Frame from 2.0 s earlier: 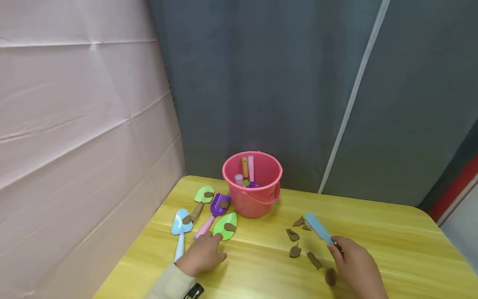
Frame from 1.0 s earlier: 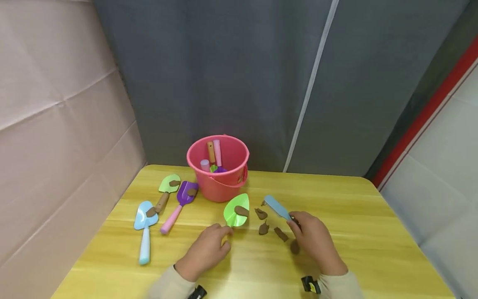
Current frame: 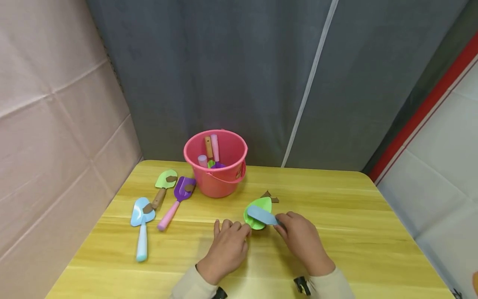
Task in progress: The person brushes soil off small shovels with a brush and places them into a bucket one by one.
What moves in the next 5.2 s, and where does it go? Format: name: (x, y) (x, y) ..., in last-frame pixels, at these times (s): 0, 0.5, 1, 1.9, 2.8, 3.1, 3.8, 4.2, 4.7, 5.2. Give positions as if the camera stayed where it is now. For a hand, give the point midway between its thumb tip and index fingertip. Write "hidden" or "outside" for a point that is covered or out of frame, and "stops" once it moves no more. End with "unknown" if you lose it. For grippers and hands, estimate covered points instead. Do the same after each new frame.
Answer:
blue brush: (267, 218) (269, 217) (269, 216) (267, 224) (275, 209) (274, 208) (275, 208) (274, 205) (276, 205) (269, 213)
green pointed shovel with orange handle: (253, 221) (253, 222) (252, 224) (248, 226) stops
left hand: (246, 241) (246, 243) (245, 246) (243, 248) (243, 248) stops
right hand: (276, 224) (279, 224) (279, 222) (279, 225) (284, 219) (283, 218) (284, 219) (283, 217) (284, 217) (281, 219)

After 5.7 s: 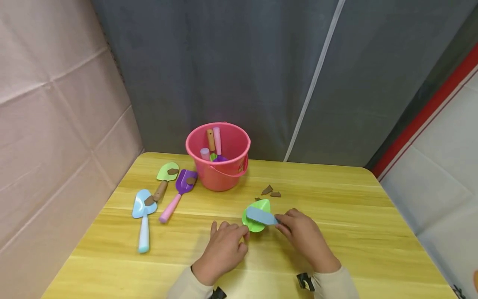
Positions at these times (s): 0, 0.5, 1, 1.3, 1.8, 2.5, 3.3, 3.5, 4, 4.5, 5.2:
blue brush: (267, 218) (272, 210) (269, 213) (266, 216) (267, 216) (289, 197) (264, 209) (272, 207) (275, 205) (278, 204) (267, 208)
left hand: (245, 245) (245, 246) (245, 244) (246, 243) (248, 242) (248, 236) (251, 242) stops
right hand: (279, 221) (282, 220) (279, 221) (278, 222) (279, 221) (296, 210) (273, 219) (280, 216) (282, 217) (284, 215) (278, 215)

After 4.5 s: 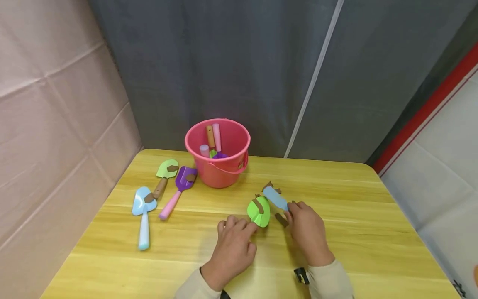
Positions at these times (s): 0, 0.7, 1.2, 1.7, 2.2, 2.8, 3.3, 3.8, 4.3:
blue brush: (279, 201) (267, 205) (264, 207) (265, 206) (264, 209) (280, 198) (279, 198) (277, 200) (289, 195)
green pointed shovel with orange handle: (256, 220) (256, 220) (255, 219) (256, 219) (256, 220) (255, 218) (253, 218) (253, 218) (238, 190)
left hand: (253, 240) (253, 240) (252, 239) (253, 241) (253, 241) (252, 240) (251, 240) (251, 239) (236, 210)
right hand: (285, 213) (279, 213) (278, 212) (278, 212) (278, 213) (286, 209) (285, 210) (281, 212) (295, 207)

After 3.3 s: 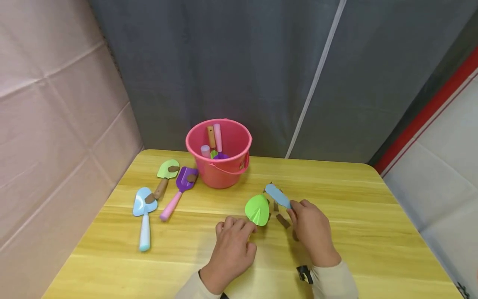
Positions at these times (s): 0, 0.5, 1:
blue brush: (281, 199) (278, 201) (290, 196)
green pointed shovel with orange handle: (255, 219) (255, 219) (239, 191)
left hand: (253, 241) (253, 241) (237, 212)
right hand: (286, 211) (282, 213) (297, 208)

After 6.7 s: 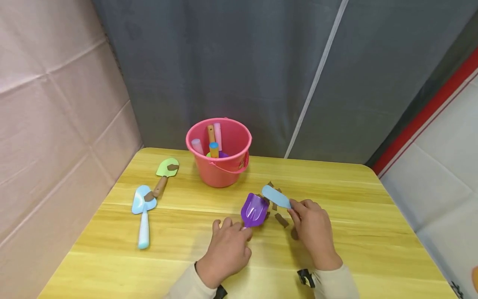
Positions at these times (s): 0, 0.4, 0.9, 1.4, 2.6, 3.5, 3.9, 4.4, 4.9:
blue brush: (279, 199) (286, 196) (279, 203) (280, 199) (273, 206) (277, 199) (263, 207) stops
purple shovel with pink handle: (251, 219) (258, 226) (256, 222) (256, 222) (256, 223) (257, 218) stops
left hand: (247, 247) (251, 253) (251, 249) (251, 248) (251, 248) (254, 242) stops
right hand: (288, 209) (292, 207) (287, 213) (285, 213) (283, 215) (286, 210) (274, 216) (278, 215) (279, 213)

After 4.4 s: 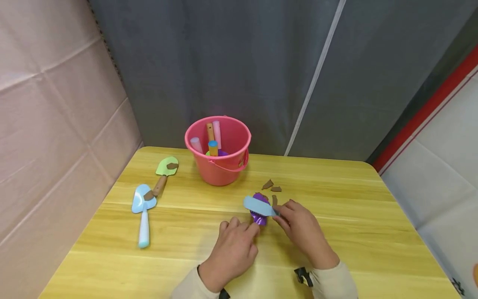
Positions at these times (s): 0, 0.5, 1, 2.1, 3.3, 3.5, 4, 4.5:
blue brush: (263, 208) (266, 206) (269, 204) (279, 199) (269, 203) (268, 203) (278, 197) hidden

